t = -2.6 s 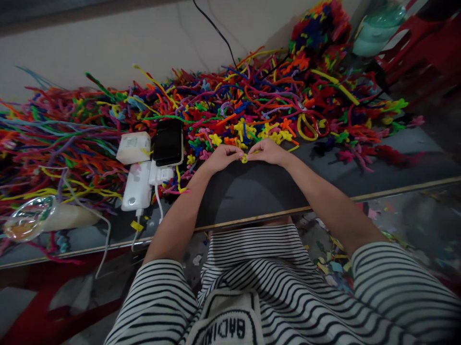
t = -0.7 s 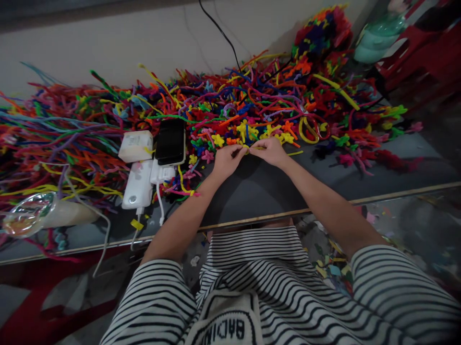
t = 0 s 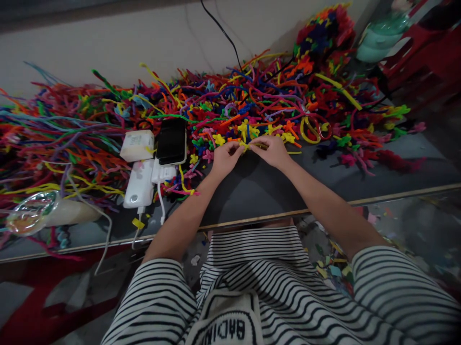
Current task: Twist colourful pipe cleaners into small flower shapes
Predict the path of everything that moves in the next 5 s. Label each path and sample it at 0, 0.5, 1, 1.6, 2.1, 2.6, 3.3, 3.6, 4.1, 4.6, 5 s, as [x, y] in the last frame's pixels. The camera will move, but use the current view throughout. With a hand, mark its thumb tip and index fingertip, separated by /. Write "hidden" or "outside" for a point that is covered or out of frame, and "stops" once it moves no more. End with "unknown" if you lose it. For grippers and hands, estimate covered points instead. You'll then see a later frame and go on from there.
yellow pipe cleaner flower: [246, 147] [245, 146] [249, 151] [247, 147] [246, 147] [250, 157] [248, 153] stops
left hand: [243, 146]/[242, 151] [244, 144]/[242, 150] [251, 155]/[252, 147] [247, 150]/[246, 143] [237, 140]/[243, 137] [243, 156]/[248, 153] [247, 151]/[243, 161] [247, 153]/[247, 151] [248, 153]/[244, 158] [245, 148]/[246, 147] [247, 150]/[249, 148]
right hand: [249, 146]/[247, 146] [255, 137]/[249, 138] [250, 143]/[249, 148] [245, 150]/[245, 153] [247, 147]/[248, 152] [248, 159]/[252, 161] [249, 155]/[249, 158] [248, 154]/[250, 158] [246, 155]/[249, 156] [249, 149]/[251, 151] [247, 151]/[249, 153]

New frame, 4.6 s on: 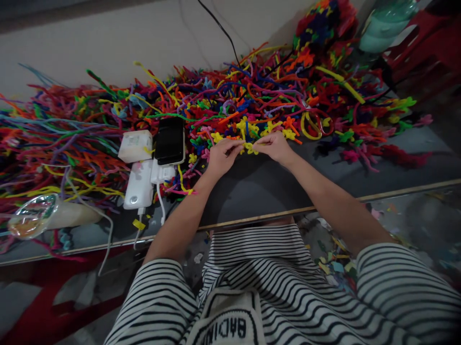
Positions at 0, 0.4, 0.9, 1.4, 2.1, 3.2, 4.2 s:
left hand: [244, 146]/[245, 145] [246, 148]/[249, 146] [245, 147]/[246, 148] [247, 144]/[245, 151] [247, 146]/[243, 155] [245, 146]/[245, 144] [244, 148]/[246, 144]

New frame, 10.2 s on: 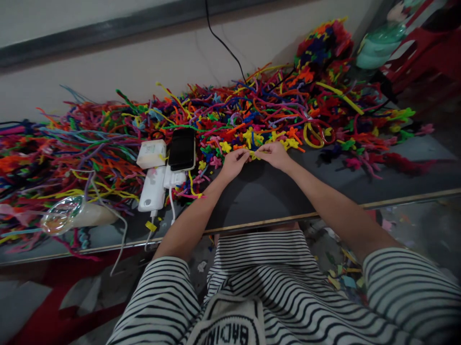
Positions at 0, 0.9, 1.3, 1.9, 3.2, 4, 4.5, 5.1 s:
left hand: [251, 152]/[251, 157] [251, 150]/[250, 155] [253, 153]/[251, 160] [251, 152]/[252, 154] [250, 148]/[248, 152] [252, 154]/[252, 147] [248, 149]/[249, 144] [250, 159]/[253, 158]
right hand: [251, 153]/[256, 157] [251, 152]/[257, 156] [251, 156]/[257, 160] [252, 156]/[256, 158] [259, 146]/[254, 146] [252, 152]/[253, 159] [255, 149]/[258, 153] [253, 162]/[259, 164]

